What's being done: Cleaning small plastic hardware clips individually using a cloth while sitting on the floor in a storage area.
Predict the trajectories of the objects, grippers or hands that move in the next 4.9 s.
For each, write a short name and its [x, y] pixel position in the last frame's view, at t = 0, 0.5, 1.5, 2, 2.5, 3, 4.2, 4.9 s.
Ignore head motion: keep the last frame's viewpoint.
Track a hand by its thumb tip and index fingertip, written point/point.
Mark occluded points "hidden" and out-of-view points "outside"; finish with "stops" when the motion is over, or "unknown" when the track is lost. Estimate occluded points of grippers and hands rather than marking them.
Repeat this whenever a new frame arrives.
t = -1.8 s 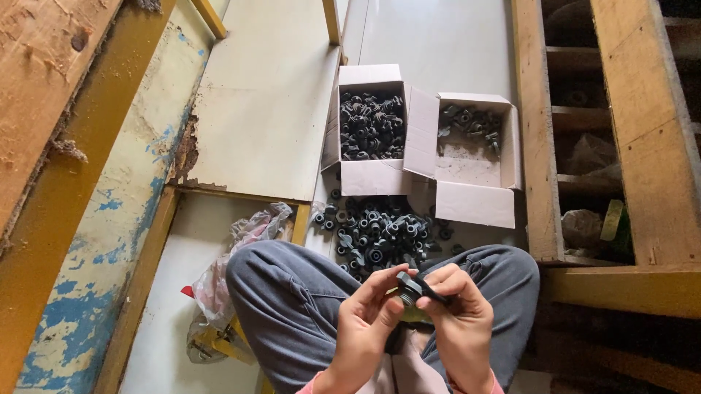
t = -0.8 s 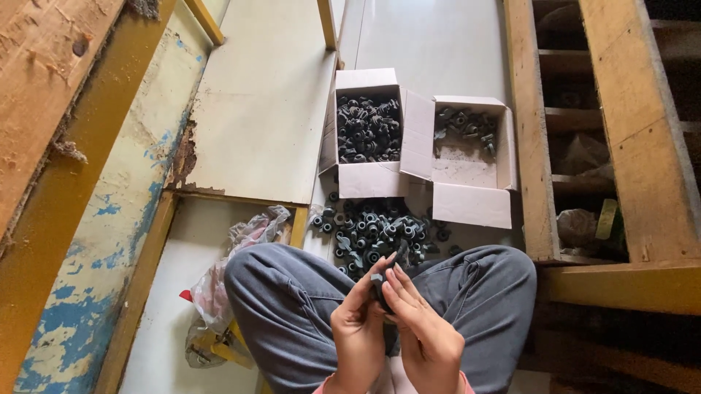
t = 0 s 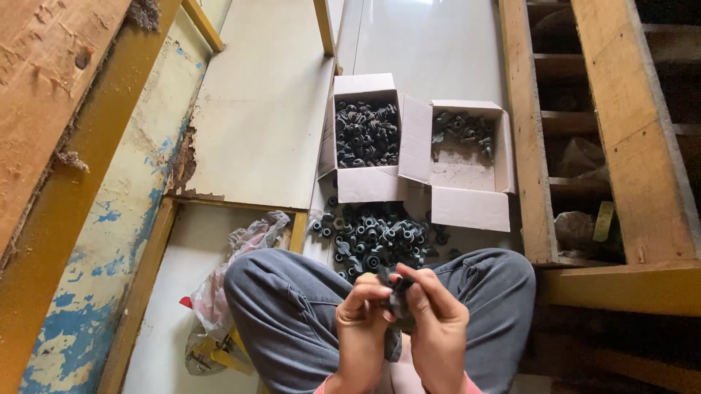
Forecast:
green and black cloth: [404, 305] [394, 317] [397, 300] [396, 306] [402, 294] [402, 306] [413, 309] [401, 315]
left hand: [401, 308]/[391, 299] [393, 292]/[380, 283] [390, 306]/[383, 308] [395, 313]/[386, 313] [389, 306]/[375, 304] [381, 306]/[377, 298] [400, 307]/[389, 310] [388, 289]/[390, 288]
right hand: [410, 290]/[397, 273] [389, 309]/[395, 268] [398, 310]/[394, 280] [398, 307]/[395, 285] [396, 303]/[398, 284] [396, 313]/[392, 285] [432, 283]/[431, 279] [409, 300]/[402, 284]

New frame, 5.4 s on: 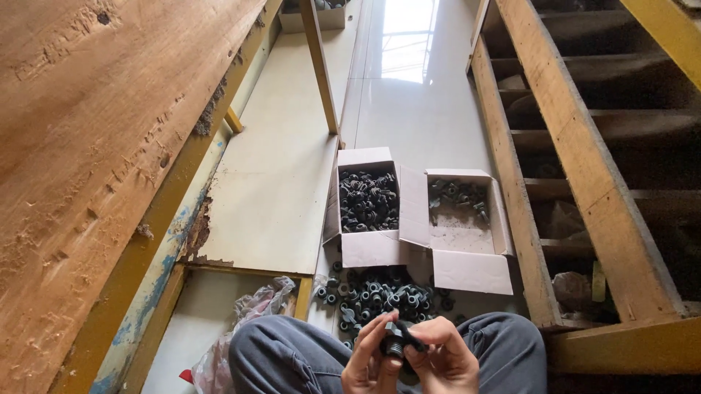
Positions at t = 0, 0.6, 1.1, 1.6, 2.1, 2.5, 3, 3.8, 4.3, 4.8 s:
dark grey plastic clip: [394, 339] [399, 333] [402, 335] [415, 335] [395, 331] [392, 336] [392, 332] [400, 331] [393, 338] [364, 342]
green and black cloth: [412, 350] [411, 352] [414, 343] [418, 345] [415, 338] [407, 346] [401, 351] [392, 357] [418, 331] [366, 317]
left hand: [401, 356]/[391, 323] [397, 358]/[398, 323] [398, 342]/[401, 324] [403, 347]/[412, 316] [400, 352]/[384, 324] [387, 353]/[382, 330] [386, 347]/[384, 315] [400, 356]/[396, 335] [390, 351]/[386, 322] [369, 340]/[374, 337]
right hand: [408, 351]/[416, 343] [407, 342]/[421, 333] [409, 350]/[423, 346] [420, 338]/[434, 328] [435, 334]/[456, 329] [402, 344]/[404, 333] [405, 348]/[417, 337] [412, 337]/[412, 326] [402, 354]/[405, 357] [374, 365]/[360, 344]

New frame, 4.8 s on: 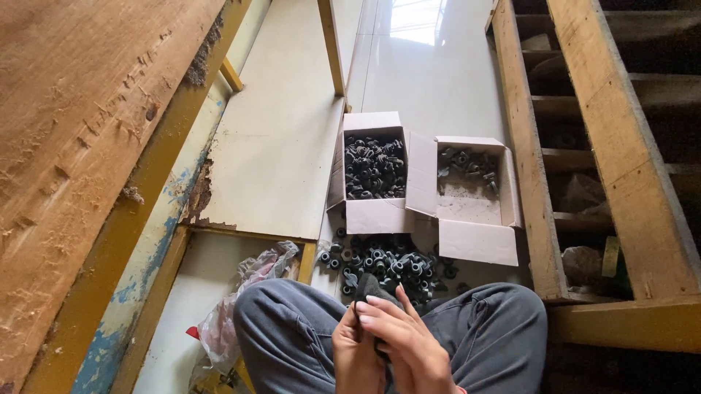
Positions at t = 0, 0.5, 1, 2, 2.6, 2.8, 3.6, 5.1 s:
dark grey plastic clip: [367, 317] [398, 323] [392, 306] [396, 316] [386, 266] [387, 256] hidden hidden
green and black cloth: [372, 295] [390, 307] [383, 323] [398, 347] [395, 332] [396, 333] [403, 320] [403, 320]
left hand: [372, 316]/[377, 313] [396, 327]/[394, 320] [398, 313]/[386, 306] [395, 330]/[394, 329] [375, 267]/[373, 263] [380, 256]/[378, 258] [397, 253]/[397, 248] [419, 173]/[429, 176]
right hand: [380, 344]/[366, 323] [411, 319]/[398, 303] [390, 328]/[389, 295] [400, 326]/[404, 315] [407, 271]/[395, 266] [405, 264]/[394, 259] [442, 257]/[450, 243] [449, 171]/[450, 166]

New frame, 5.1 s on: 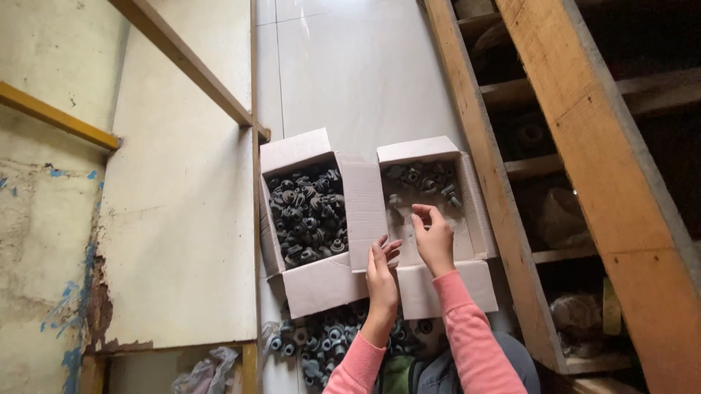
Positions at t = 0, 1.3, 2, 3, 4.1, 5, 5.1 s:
green and black cloth: [400, 370] [400, 370] [431, 350] [388, 387] [411, 377] outside outside
grey plastic clip: [422, 218] [372, 366] outside outside outside outside outside
left hand: [373, 247]/[389, 235] [368, 370]/[367, 352] outside outside outside outside outside
right hand: [415, 218]/[415, 209] [386, 388]/[387, 365] outside outside outside outside outside

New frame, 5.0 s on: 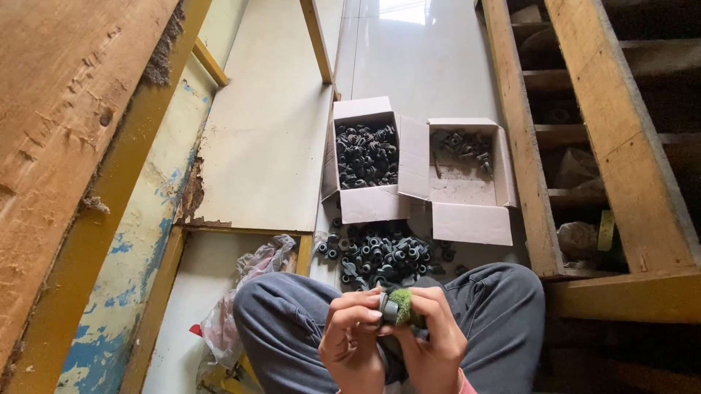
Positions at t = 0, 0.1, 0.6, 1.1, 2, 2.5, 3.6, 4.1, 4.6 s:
green and black cloth: [403, 308] [403, 321] [436, 287] [412, 316] [407, 323] [404, 329] [413, 320] [405, 310] [408, 312]
grey plastic clip: [388, 308] [391, 302] [393, 312] [398, 326] [404, 289] [393, 306] [398, 313] stops
left hand: [383, 318]/[377, 319] [384, 310]/[378, 316] [381, 301]/[378, 302] [397, 307]/[390, 307] [388, 304]/[390, 271] [390, 308]/[392, 300] [388, 311]/[390, 318] [389, 308]/[387, 314] [389, 310]/[386, 313]
right hand: [382, 324]/[399, 301] [384, 323]/[386, 307] [454, 297]/[456, 275] [408, 323]/[409, 307] [419, 298]/[420, 288] [406, 319]/[415, 303] [411, 320]/[424, 306] [419, 312]/[415, 283] [417, 315]/[416, 305]

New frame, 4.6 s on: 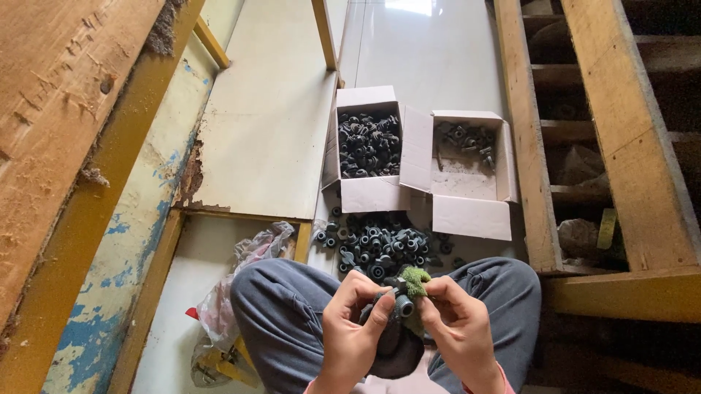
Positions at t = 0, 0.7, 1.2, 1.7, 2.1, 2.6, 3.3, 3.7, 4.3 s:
green and black cloth: [412, 303] [413, 308] [420, 303] [418, 302] [418, 307] [413, 300] [412, 296] [420, 287] [410, 289]
left hand: [393, 301]/[390, 303] [384, 298]/[387, 298] [405, 320]/[400, 287] [402, 309]/[386, 295] [406, 323]/[384, 289] [398, 317]/[376, 289] [400, 316]/[372, 293] [399, 317]/[383, 300] [389, 308]/[383, 316]
right hand: [419, 307]/[419, 297] [407, 321]/[414, 300] [420, 320]/[424, 303] [408, 320]/[420, 304] [415, 313]/[428, 310] [404, 316]/[417, 309] [407, 310]/[415, 299] [421, 297]/[428, 286] [404, 314]/[420, 304]

